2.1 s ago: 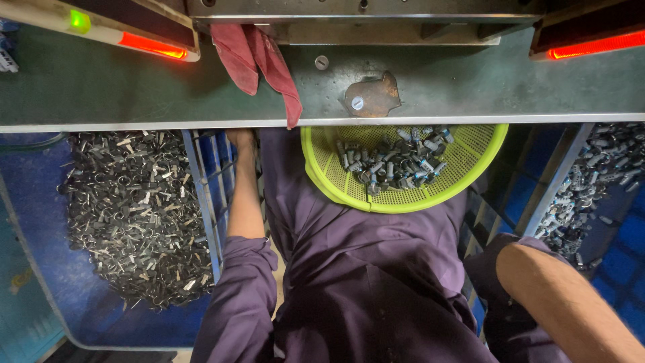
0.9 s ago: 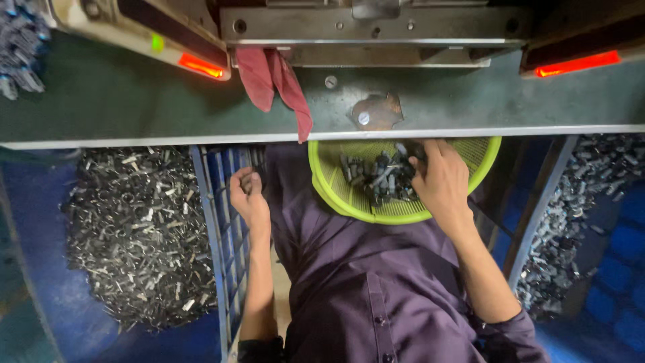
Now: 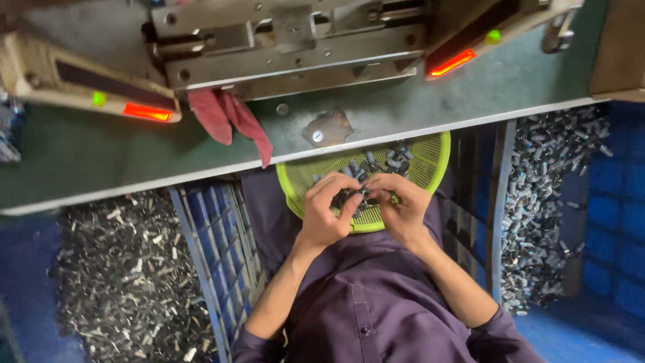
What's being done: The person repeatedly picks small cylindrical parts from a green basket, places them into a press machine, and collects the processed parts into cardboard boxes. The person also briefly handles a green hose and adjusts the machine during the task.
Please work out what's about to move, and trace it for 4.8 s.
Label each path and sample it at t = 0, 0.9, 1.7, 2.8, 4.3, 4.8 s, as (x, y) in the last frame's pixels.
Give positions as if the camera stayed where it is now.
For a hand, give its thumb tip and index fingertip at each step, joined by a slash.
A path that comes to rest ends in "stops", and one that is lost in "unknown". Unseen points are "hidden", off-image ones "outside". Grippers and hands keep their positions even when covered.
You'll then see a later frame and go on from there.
small grey-blue cylindrical part: (363, 191) (352, 93) hidden hidden hidden hidden
small grey-blue cylindrical part: hidden hidden hidden (342, 178) (305, 37) hidden
small grey-blue cylindrical part: hidden hidden hidden hidden (329, 189) (341, 178)
left hand: (360, 195)/(356, 186) (336, 189)/(338, 183) (330, 184)/(333, 187) (341, 190)/(333, 192) (313, 192)/(312, 195) (335, 185)/(333, 180)
right hand: (381, 190)/(374, 184) (364, 95)/(375, 91) (354, 126)/(358, 127) (346, 183)/(355, 175) (334, 200)/(331, 187) (346, 184)/(344, 177)

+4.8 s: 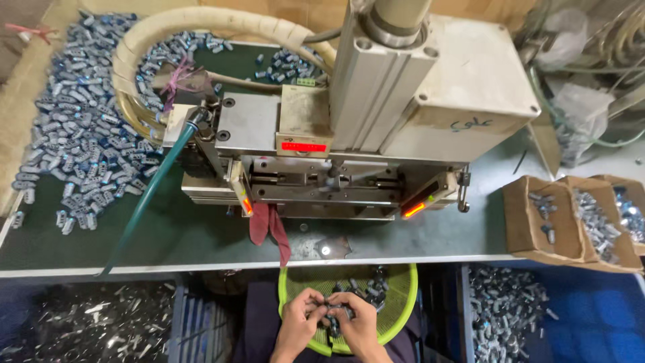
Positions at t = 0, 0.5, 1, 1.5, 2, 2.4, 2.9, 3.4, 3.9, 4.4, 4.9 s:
small grey-blue cylindrical part: (328, 306) (331, 303) (333, 185) (327, 180) (327, 180) (327, 180) hidden hidden hidden hidden hidden
small grey-blue cylindrical part: hidden hidden hidden hidden hidden hidden (335, 305) (330, 299) (364, 289) (343, 256) (326, 184)
left hand: (325, 307)/(323, 302) (321, 310)/(318, 305) (316, 309)/(316, 320) (321, 313)/(320, 315) (311, 319)/(310, 313) (307, 309)/(302, 301) (322, 306)/(322, 292) (333, 305)/(330, 298) (332, 309)/(333, 300) stops
right hand: (334, 308)/(333, 299) (335, 304)/(339, 297) (356, 194)/(355, 189) (345, 186)/(333, 173) (327, 322)/(328, 302) (321, 314)/(318, 303) (329, 312)/(329, 301) (341, 302)/(339, 292) (369, 290)/(373, 289) (351, 253)/(354, 250) (333, 185)/(334, 177)

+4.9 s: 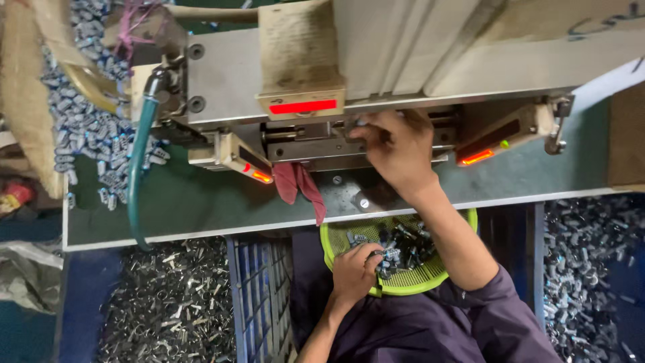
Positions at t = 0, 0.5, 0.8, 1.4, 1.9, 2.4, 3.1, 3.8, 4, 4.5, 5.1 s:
small grey-blue cylindrical part: hidden hidden (374, 253) (402, 238) (358, 121) (357, 123) (357, 123) hidden hidden hidden hidden
small grey-blue cylindrical part: hidden hidden hidden hidden hidden hidden (379, 249) (380, 249) (366, 247) (426, 241) (367, 120)
bunch of black metal clips: (375, 255) (359, 256) (359, 259) (362, 264) hidden hidden (367, 256) (357, 258) (349, 259) (360, 266) (367, 263)
left hand: (378, 255)/(379, 249) (368, 253)/(370, 246) (379, 256)/(369, 247) (373, 259)/(369, 253) (350, 256)/(366, 250) (353, 256)/(351, 249) (377, 257)/(372, 243) (370, 253)/(369, 251) (361, 253)/(356, 256) (381, 273)/(381, 267) (386, 264)/(380, 260)
right hand: (367, 126)/(368, 118) (387, 233)/(379, 233) (388, 256)/(385, 247) (397, 240)/(408, 239) (376, 125)/(368, 118) (383, 242)/(377, 242) (387, 244)/(387, 241) (385, 248)/(388, 243) (377, 244)/(381, 237) (419, 247)/(425, 229) (386, 133)/(378, 125)

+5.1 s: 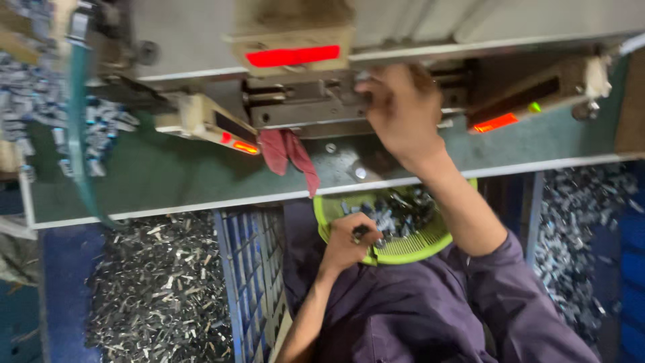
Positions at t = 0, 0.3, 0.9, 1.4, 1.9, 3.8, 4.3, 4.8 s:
right hand: (386, 94)/(378, 85) (375, 85)/(368, 86) (379, 230)/(377, 216) (381, 227)/(376, 221) (380, 217)/(386, 210) unknown

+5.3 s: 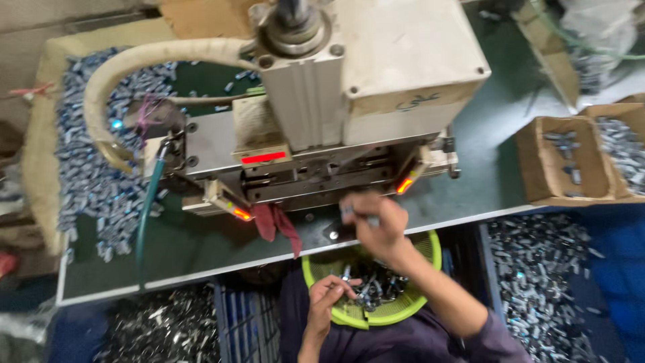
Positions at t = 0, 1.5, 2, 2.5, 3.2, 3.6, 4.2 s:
small grey-blue cylindrical part: (348, 210) (329, 169) hidden hidden hidden hidden hidden
small grey-blue cylindrical part: (346, 275) (343, 286) (355, 282) (348, 203) (319, 171) (319, 171) hidden
bunch of black metal clips: hidden (330, 293) (335, 295) hidden hidden (341, 315) hidden
left hand: (340, 288)/(347, 290) (343, 301)/(330, 283) (350, 288)/(349, 285) (338, 282)/(348, 298) (326, 284)/(334, 290) (320, 286)/(323, 296) outside/(252, 357)
right hand: (353, 210)/(358, 207) (357, 286)/(352, 281) (358, 283)/(360, 275) (359, 202)/(356, 201) (351, 256)/(345, 251) (351, 331)/(349, 295) (356, 297)/(353, 279)

